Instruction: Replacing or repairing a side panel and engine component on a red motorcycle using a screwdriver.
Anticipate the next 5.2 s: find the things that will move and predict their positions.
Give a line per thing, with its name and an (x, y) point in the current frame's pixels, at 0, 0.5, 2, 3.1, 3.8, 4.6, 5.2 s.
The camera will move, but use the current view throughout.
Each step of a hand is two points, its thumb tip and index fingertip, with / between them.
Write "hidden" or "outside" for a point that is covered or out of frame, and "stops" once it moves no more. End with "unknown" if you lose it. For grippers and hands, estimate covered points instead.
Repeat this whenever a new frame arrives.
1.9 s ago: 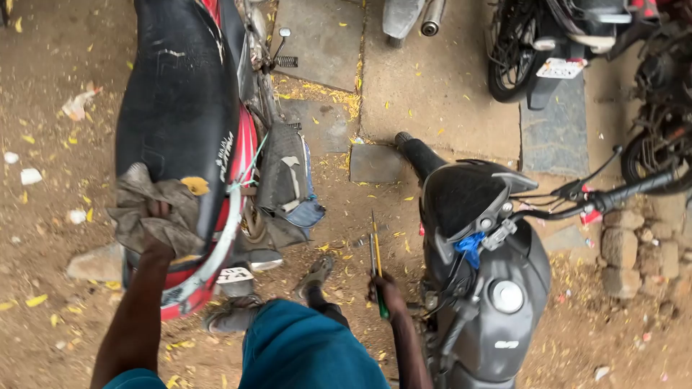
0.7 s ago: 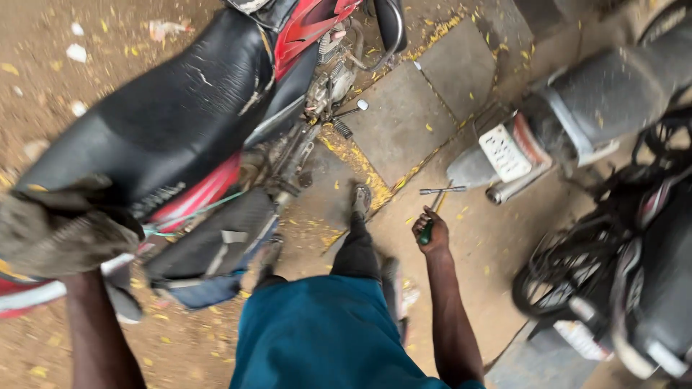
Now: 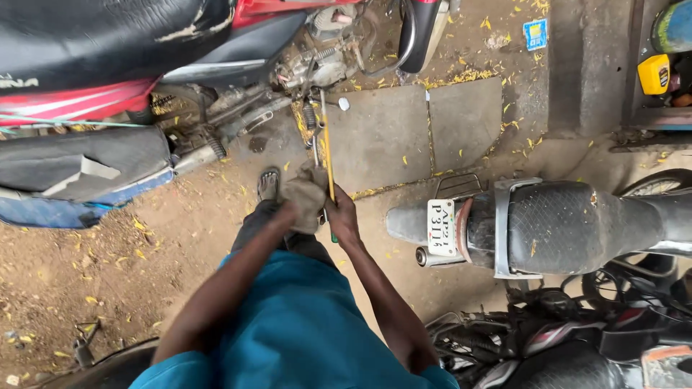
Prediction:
grey-brown cloth rag: (304, 199) (312, 194) (250, 165) (272, 151) (268, 173) stops
yellow screwdriver with green handle: (330, 173) (344, 182) (381, 181) (303, 147) (281, 150) (264, 133) (266, 132)
metal T-handle socket wrench: (315, 149) (318, 136) (362, 176) (288, 146) (259, 173) stops
left hand: (314, 192)/(308, 186) (330, 205)/(327, 204) (252, 178)/(252, 167) (276, 157)/(269, 147) (301, 159)/(294, 139) (289, 149)/(283, 140) (288, 142)/(287, 142)
right hand: (322, 196)/(318, 185) (333, 200)/(330, 193) (374, 193)/(373, 198) (312, 149)/(308, 143) (283, 165)/(288, 163) (277, 170)/(285, 166) (278, 169)/(285, 166)

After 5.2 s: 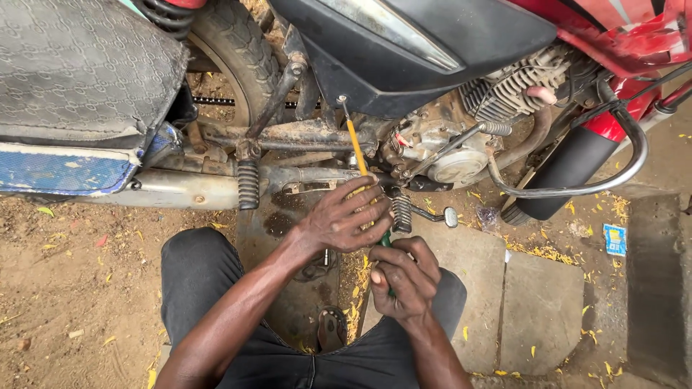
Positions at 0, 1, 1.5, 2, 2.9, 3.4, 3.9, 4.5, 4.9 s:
yellow screwdriver with green handle: (364, 176) (371, 177) (365, 174) (364, 172) (367, 173) (381, 179) (360, 168) (359, 163) (359, 183)
left hand: (384, 220)/(390, 216) (389, 213)/(403, 209) (387, 217)/(395, 209) (387, 219)/(389, 208) (281, 88)/(286, 101) (285, 87)/(286, 103) (284, 89)/(283, 105) (286, 90)/(281, 88) (367, 213)/(390, 179)
right hand: (368, 262)/(376, 264) (382, 258)/(383, 258) (433, 283)/(395, 274) (375, 274)/(378, 274) (397, 280)/(391, 288) (436, 282)/(414, 278) (394, 279)/(383, 268) (369, 280)/(385, 262) (374, 267)/(384, 251)

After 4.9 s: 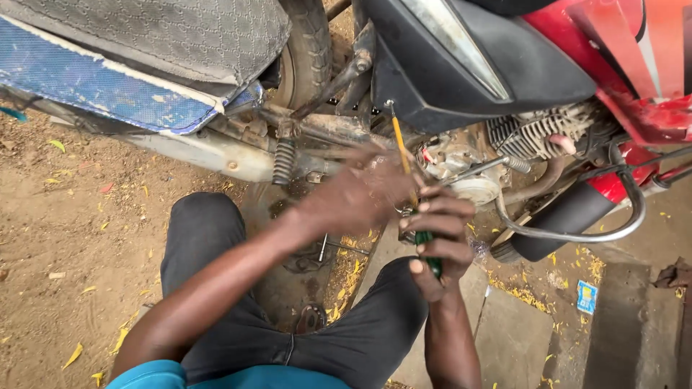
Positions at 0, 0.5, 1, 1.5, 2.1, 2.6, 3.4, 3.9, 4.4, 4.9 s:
yellow screwdriver with green handle: (411, 184) (412, 180) (408, 183) (400, 179) (404, 172) (397, 174) (396, 174) (400, 178) (408, 185) (402, 183)
left hand: (393, 216)/(422, 190) (423, 220)/(434, 217) (417, 231)/(442, 222) (409, 227)/(420, 213) (404, 216)/(431, 210) (389, 217)/(410, 205) (405, 213)/(408, 201) (403, 221)/(411, 210) (405, 220)/(415, 212) (399, 212)/(404, 206)
right hand: (411, 264)/(420, 251) (404, 277)/(449, 272) (416, 270)/(429, 267) (441, 287)/(411, 271) (444, 283)/(412, 268) (428, 279)/(395, 266) (428, 271)/(397, 254) (430, 247)/(403, 250) (444, 264)/(405, 264) (433, 268)/(397, 262)

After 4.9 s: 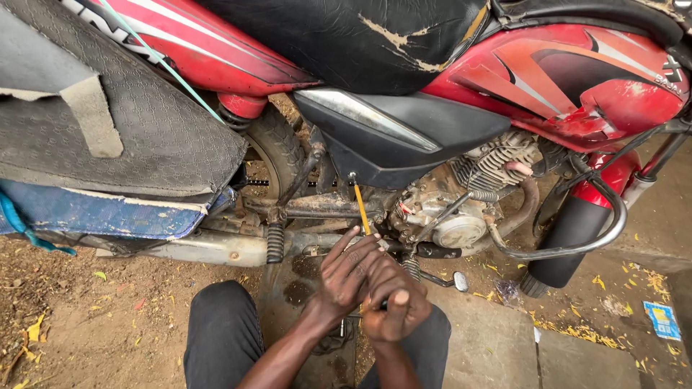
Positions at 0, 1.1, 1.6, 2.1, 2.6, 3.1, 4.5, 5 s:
left hand: (377, 256)/(378, 250) (373, 261)/(382, 254) (381, 257)/(383, 241) (375, 260)/(379, 251) (369, 261)/(380, 251) (376, 268)/(387, 250) (390, 266)/(393, 249) (387, 263)/(390, 252)
right hand: (399, 291)/(376, 297) (400, 294)/(377, 288) (367, 291)/(388, 286) (365, 297)/(355, 283) (396, 296)/(372, 296) (407, 300)/(377, 300) (424, 288)/(396, 294) (412, 281)/(385, 283)

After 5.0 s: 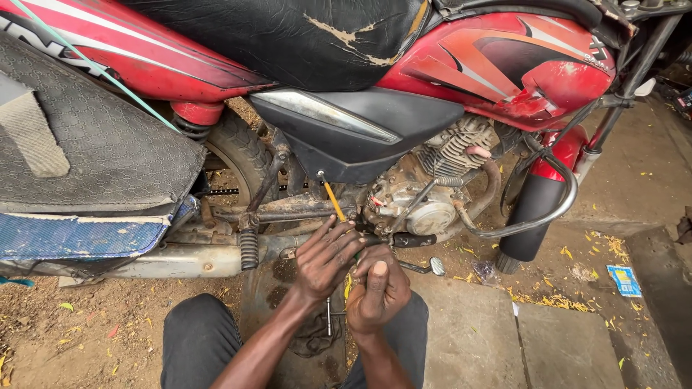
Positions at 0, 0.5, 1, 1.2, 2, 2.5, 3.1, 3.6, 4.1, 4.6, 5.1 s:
yellow screwdriver with green handle: (343, 220) (339, 219) (341, 221) (343, 220) (340, 218) (333, 216) (328, 215) (337, 220) (339, 217) (342, 207) (345, 212)
left hand: (362, 254)/(363, 242) (350, 254)/(359, 239) (347, 259)/(371, 239) (367, 244)/(368, 239) (387, 237)/(375, 249) (364, 270)/(364, 256) (362, 276)/(374, 242) (382, 241)/(376, 247) (349, 278)/(367, 250) (384, 234)/(372, 239) (366, 284)/(362, 264)
right hand: (382, 265)/(359, 272) (361, 263)/(346, 277) (354, 277)/(349, 286) (363, 269)/(348, 281) (363, 279)/(356, 288) (345, 275)/(336, 274) (336, 269)/(329, 252) (332, 264)/(341, 248) (341, 257)/(352, 234) (358, 245)/(365, 232) (357, 249)/(365, 232)

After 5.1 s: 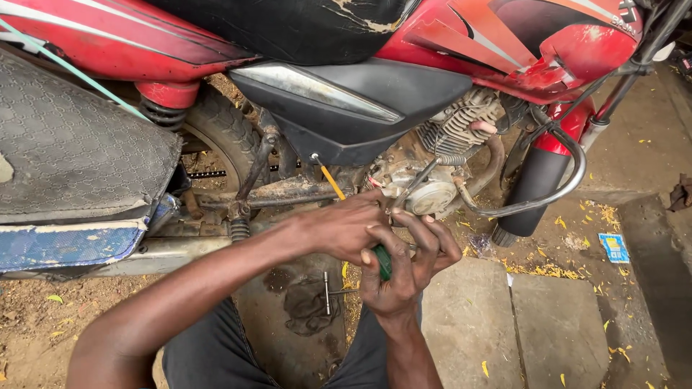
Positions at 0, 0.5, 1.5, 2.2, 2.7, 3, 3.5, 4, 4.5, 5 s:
left hand: (370, 276)/(365, 255) (397, 216)/(383, 228) (387, 216)/(378, 226) (410, 235)/(391, 230) (379, 247)/(387, 226) (378, 273)/(389, 255) (413, 217)/(392, 230) (382, 266)/(393, 244) (395, 204)/(377, 215) (364, 265)/(400, 221)
right hand: (365, 252)/(372, 230) (355, 254)/(370, 235) (357, 243)/(366, 229) (366, 243)/(376, 224) (393, 244)/(395, 217) (380, 248)/(382, 220) (360, 244)/(381, 214) (345, 261)/(363, 229) (352, 249)/(365, 218) (338, 256)/(351, 218)

